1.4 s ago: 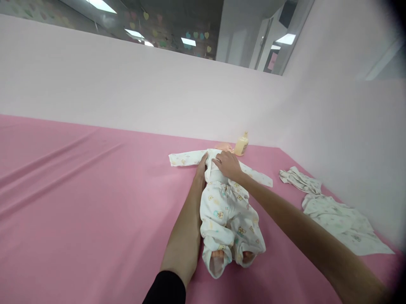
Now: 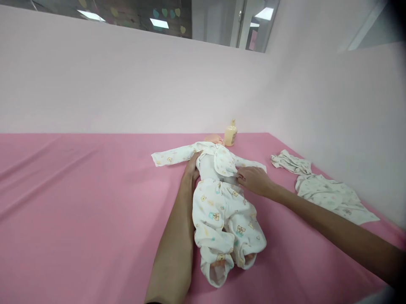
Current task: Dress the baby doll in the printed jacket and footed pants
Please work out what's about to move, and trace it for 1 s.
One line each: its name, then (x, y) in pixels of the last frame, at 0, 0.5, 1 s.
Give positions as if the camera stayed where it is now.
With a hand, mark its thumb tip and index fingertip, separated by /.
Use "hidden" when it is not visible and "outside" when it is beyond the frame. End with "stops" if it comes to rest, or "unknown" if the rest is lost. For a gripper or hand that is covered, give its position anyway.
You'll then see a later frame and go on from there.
right hand: (242, 177)/(245, 181) (237, 158)/(236, 161) (219, 174)/(227, 174)

